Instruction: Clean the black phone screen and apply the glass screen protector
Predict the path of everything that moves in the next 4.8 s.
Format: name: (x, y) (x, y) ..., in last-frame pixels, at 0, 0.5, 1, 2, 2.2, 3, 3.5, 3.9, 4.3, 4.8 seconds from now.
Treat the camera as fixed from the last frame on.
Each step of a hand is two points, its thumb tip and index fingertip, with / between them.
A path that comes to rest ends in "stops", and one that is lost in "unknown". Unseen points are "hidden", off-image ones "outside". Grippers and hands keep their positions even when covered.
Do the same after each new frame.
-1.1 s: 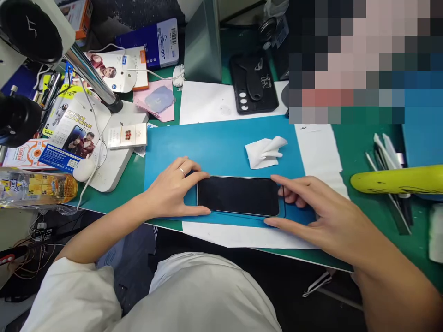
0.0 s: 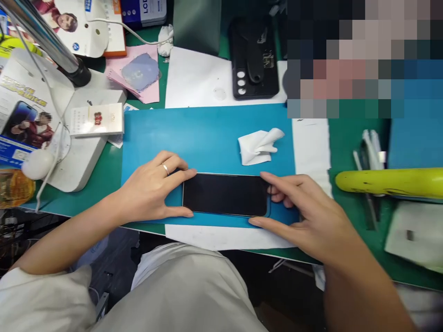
left hand: (196, 215)/(198, 174) (196, 216)/(198, 177) (197, 215)/(198, 177) (197, 209)/(200, 176) (198, 210)/(201, 176) (197, 210)/(199, 178) (191, 212)/(201, 178) (188, 205)/(202, 178) (187, 206)/(201, 177) (184, 191)/(199, 179)

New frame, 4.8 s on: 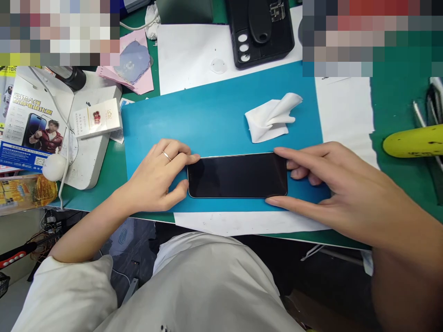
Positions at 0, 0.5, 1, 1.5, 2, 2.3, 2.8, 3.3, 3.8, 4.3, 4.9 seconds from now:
black smartphone: (237, 176) (237, 176) (237, 176) (237, 176) (237, 176) (237, 176) (237, 176) (230, 174) (220, 175) (229, 174) (240, 173)
glass screen protector: (238, 176) (238, 176) (238, 176) (237, 173) (239, 174) (233, 175) (230, 172) stops
white cleaning wipe: (271, 118) (271, 118) (271, 118) (271, 118) (271, 118) (271, 118) (271, 118) (271, 118) (271, 118) (271, 118) (278, 109)
left hand: (185, 180)/(200, 166) (188, 180)/(199, 165) (188, 181)/(199, 165) (201, 197)/(201, 162) (201, 196)/(202, 160) (199, 194)/(199, 161) (197, 192)/(197, 160) (201, 198)/(201, 156) (201, 198)/(201, 159) (200, 195)/(202, 156) (262, 125)/(256, 104)
right hand: (272, 196)/(269, 145) (273, 197)/(270, 146) (273, 197)/(270, 145) (275, 196)/(273, 145) (275, 194)/(268, 149) (268, 192)/(266, 150) (264, 194)/(270, 138) (250, 195)/(231, 188) (229, 181)/(216, 185) (296, 181)/(266, 180) (341, 177)/(310, 172)

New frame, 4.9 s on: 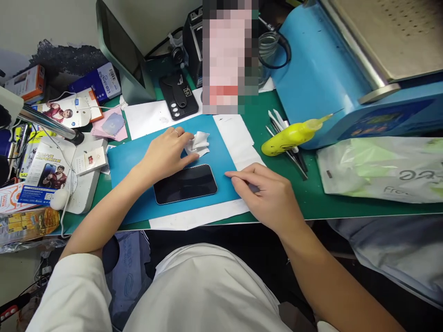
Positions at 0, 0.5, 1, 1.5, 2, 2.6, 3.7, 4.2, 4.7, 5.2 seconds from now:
white cleaning wipe: (198, 144) (171, 169) (172, 186) (177, 194) (178, 186) (173, 178) (197, 166) (196, 167) (191, 178) (168, 192)
left hand: (193, 153)/(190, 141) (163, 172)/(164, 169) (186, 217)/(186, 195) (199, 224)/(181, 191) (196, 215)/(192, 187) (191, 209)/(188, 181) (210, 198)/(209, 172) (210, 198)/(209, 172) (201, 215)/(194, 182) (174, 226)/(175, 197)
right hand: (234, 177)/(222, 177) (235, 178)/(223, 177) (230, 182)/(222, 179) (231, 183)/(220, 178) (155, 233)/(165, 186) (153, 221)/(164, 181) (178, 204)/(187, 168) (177, 202)/(186, 168) (203, 200)/(190, 184) (177, 220)/(167, 198)

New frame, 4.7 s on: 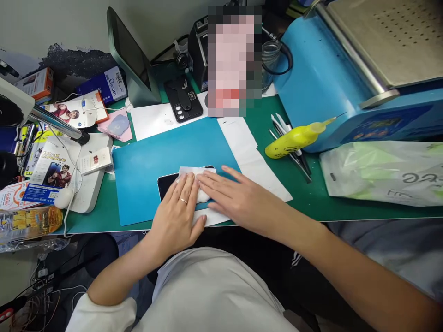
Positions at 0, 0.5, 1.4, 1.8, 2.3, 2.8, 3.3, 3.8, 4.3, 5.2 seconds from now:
white cleaning wipe: (197, 179) (174, 192) (206, 177) (182, 178) (150, 191) (167, 201) (229, 154) (226, 156) (220, 162) (215, 168)
left hand: (206, 216)/(200, 182) (179, 227)/(181, 197) (235, 211)/(218, 180) (201, 207)/(190, 181) (163, 225)/(157, 197) (165, 214)/(170, 206) (175, 204)/(167, 172) (175, 201)/(172, 183) (176, 201)/(170, 175) (178, 201)/(173, 177)
right hand: (209, 201)/(196, 185) (182, 220)/(173, 198) (232, 208)/(211, 185) (197, 207)/(182, 185) (159, 222)/(148, 201) (181, 210)/(172, 210) (226, 167)/(214, 164) (225, 166)/(218, 161) (229, 166)/(224, 166) (221, 173)/(213, 169)

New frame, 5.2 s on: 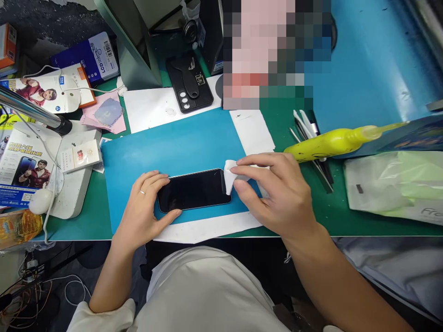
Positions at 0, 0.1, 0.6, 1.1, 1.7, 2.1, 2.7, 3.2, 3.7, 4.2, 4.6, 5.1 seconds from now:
black smartphone: (194, 190) (194, 190) (194, 191) (195, 191) (195, 191) (195, 191) (196, 195) (194, 205) (185, 241) (191, 248) (195, 246) (194, 246)
glass screen protector: (194, 190) (194, 190) (194, 190) (194, 190) (194, 190) (194, 190) (195, 195) (192, 206) (184, 244) (188, 253) stops
left hand: (179, 208)/(174, 182) (180, 208)/(174, 182) (178, 208)/(172, 184) (179, 208)/(170, 191) (179, 209)/(168, 195) (179, 209)/(169, 195) (176, 220)/(159, 179) (176, 254)/(139, 192) (202, 303)/(173, 221) (214, 315)/(184, 229) (214, 309)/(195, 232) (214, 315)/(193, 230)
right hand: (234, 180)/(224, 174) (224, 184)/(216, 177) (225, 177)/(215, 176) (227, 169)/(221, 175) (226, 169)/(220, 176) (229, 168)/(222, 175) (194, 202)/(190, 182) (193, 221)/(178, 193) outside/(165, 253) outside/(165, 253) (183, 326)/(156, 253) (182, 310)/(156, 248)

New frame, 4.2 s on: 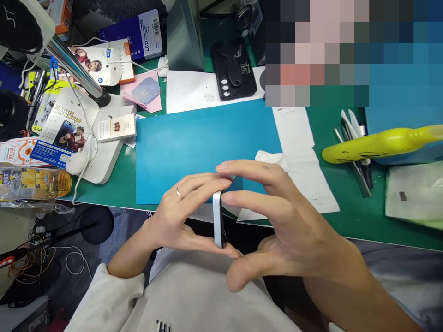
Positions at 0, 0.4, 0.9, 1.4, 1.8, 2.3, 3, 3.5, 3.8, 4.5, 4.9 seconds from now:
black smartphone: (222, 216) (228, 215) (228, 215) (225, 216) (223, 218) (206, 188) (209, 185) (211, 183) stops
glass screen protector: (225, 216) (230, 215) (231, 215) (228, 216) (231, 221) (321, 148) (230, 131) (221, 137) stops
white cleaning wipe: (270, 160) (270, 160) (270, 160) (270, 160) (270, 160) (270, 160) (270, 160) (264, 158) (245, 173) (240, 173) (269, 172)
left hand: (247, 269)/(237, 184) (249, 263)/(245, 189) (250, 266)/(244, 187) (243, 258)/(237, 185) (244, 261)/(236, 185) (194, 217)/(186, 170) (190, 203)/(184, 170) (193, 201)/(185, 168) stops
right hand: (222, 286)/(214, 203) (221, 269)/(209, 199) (221, 256)/(212, 194) (220, 242)/(214, 190) (222, 240)/(218, 194) (330, 170)/(429, 83) (263, 124)/(279, 66) (265, 159)/(257, 161) (256, 182)/(242, 178) (249, 188)/(234, 178) (282, 185)/(274, 177)

